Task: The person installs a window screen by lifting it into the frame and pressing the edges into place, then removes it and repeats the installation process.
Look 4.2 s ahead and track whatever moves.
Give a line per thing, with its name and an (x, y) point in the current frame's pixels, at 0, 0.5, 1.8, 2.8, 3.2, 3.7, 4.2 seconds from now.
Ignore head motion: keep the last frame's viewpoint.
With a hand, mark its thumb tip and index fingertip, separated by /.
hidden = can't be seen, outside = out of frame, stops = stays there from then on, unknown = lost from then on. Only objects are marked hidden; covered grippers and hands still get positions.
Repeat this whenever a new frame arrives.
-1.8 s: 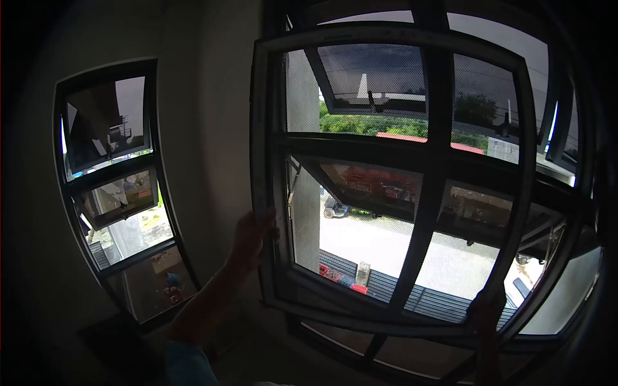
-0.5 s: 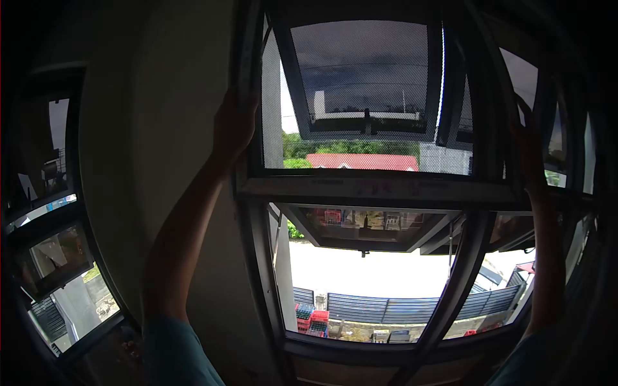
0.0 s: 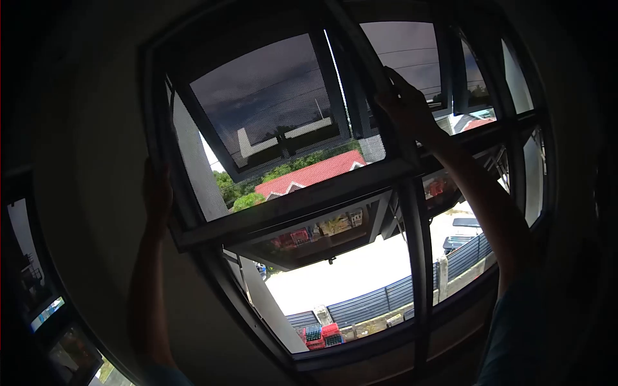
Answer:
gray-framed mesh window screen: (268, 121) (263, 106) (244, 99) (277, 330) outside outside outside
left hand: (165, 163)/(156, 155) (155, 165)/(147, 161) (159, 158)/(149, 160) (156, 334)/(173, 333) outside outside outside
right hand: (378, 96)/(382, 71) (381, 100)/(389, 72) (388, 91)/(387, 67) (368, 298)/(363, 264) outside/(386, 385) outside outside

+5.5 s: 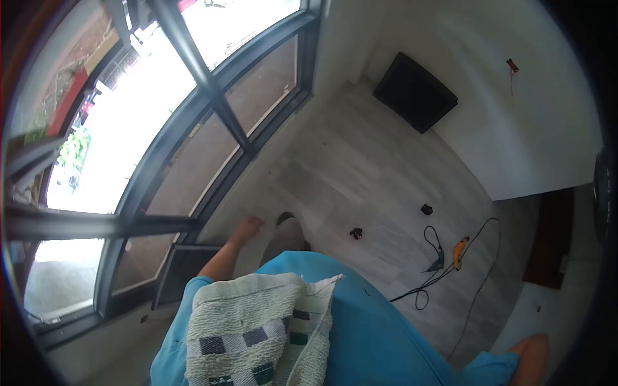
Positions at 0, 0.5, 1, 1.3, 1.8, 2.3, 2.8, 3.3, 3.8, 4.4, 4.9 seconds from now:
gray-framed mesh window screen: (413, 95) (413, 95) (413, 95) (413, 94) (402, 105) (382, 127) (381, 216) (351, 252) hidden hidden hidden

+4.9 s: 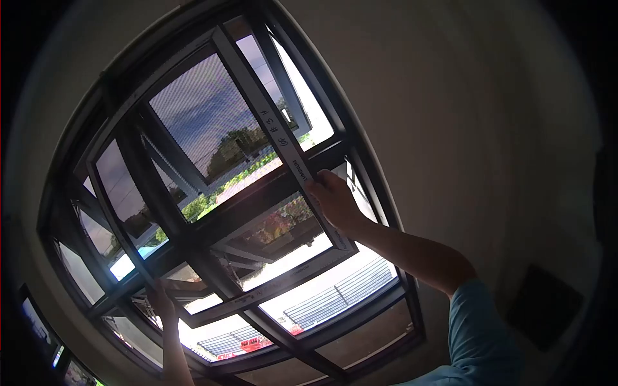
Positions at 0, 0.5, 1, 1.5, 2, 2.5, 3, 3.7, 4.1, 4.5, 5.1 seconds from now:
gray-framed mesh window screen: (212, 183) (216, 133) (222, 116) (219, 112) (219, 114) (211, 112) (215, 112) (211, 115) (210, 115) (224, 122) (224, 129)
left hand: (156, 280)/(155, 278) (145, 217)/(140, 217) (151, 195)/(145, 196) (147, 185)/(143, 187) (146, 179)/(141, 188) (142, 179)/(132, 185) (144, 176)/(136, 183) (144, 176)/(133, 181) (144, 178)/(135, 183) (141, 186)/(139, 180) (136, 186)/(133, 179)
right hand: (307, 185)/(307, 187) (305, 113)/(313, 97) (309, 94)/(319, 79) (306, 88)/(319, 77) (304, 85)/(314, 72) (310, 85)/(313, 77) (311, 82)/(315, 74) (312, 83)/(316, 72) (308, 83)/(312, 67) (309, 83)/(306, 66) (339, 68)/(331, 55)

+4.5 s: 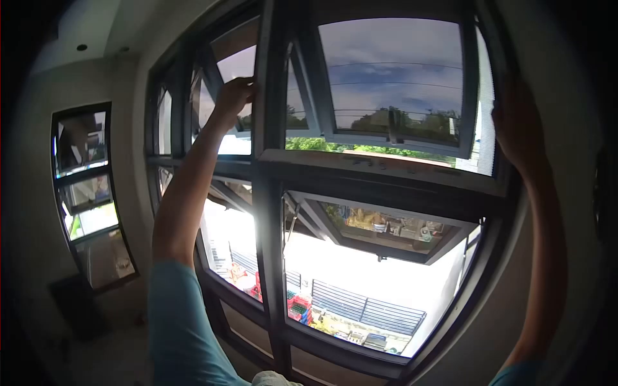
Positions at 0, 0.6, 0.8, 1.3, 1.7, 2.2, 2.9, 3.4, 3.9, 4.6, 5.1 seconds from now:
gray-framed mesh window screen: (386, 82) (364, 91) (384, 69) (368, 45) (359, 45) (315, 66) (259, 102) (268, 98) (261, 80) (348, 74) (408, 70)
left hand: (256, 86)/(259, 81) (251, 83)/(256, 77) (260, 83)/(270, 84) (252, 87)/(270, 93) (241, 92)/(262, 99) unknown
right hand: (503, 104)/(508, 80) (535, 115)/(534, 92) (544, 114)/(544, 92) (521, 92)/(529, 76) (518, 93)/(531, 78) unknown

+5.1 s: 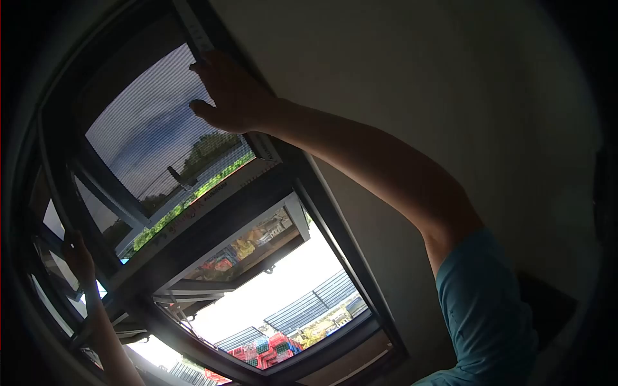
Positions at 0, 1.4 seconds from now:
gray-framed mesh window screen: (150, 135) (134, 124)
left hand: (75, 232)/(71, 231) (67, 216)/(60, 229)
right hand: (193, 106)/(196, 67) (230, 94)/(230, 60)

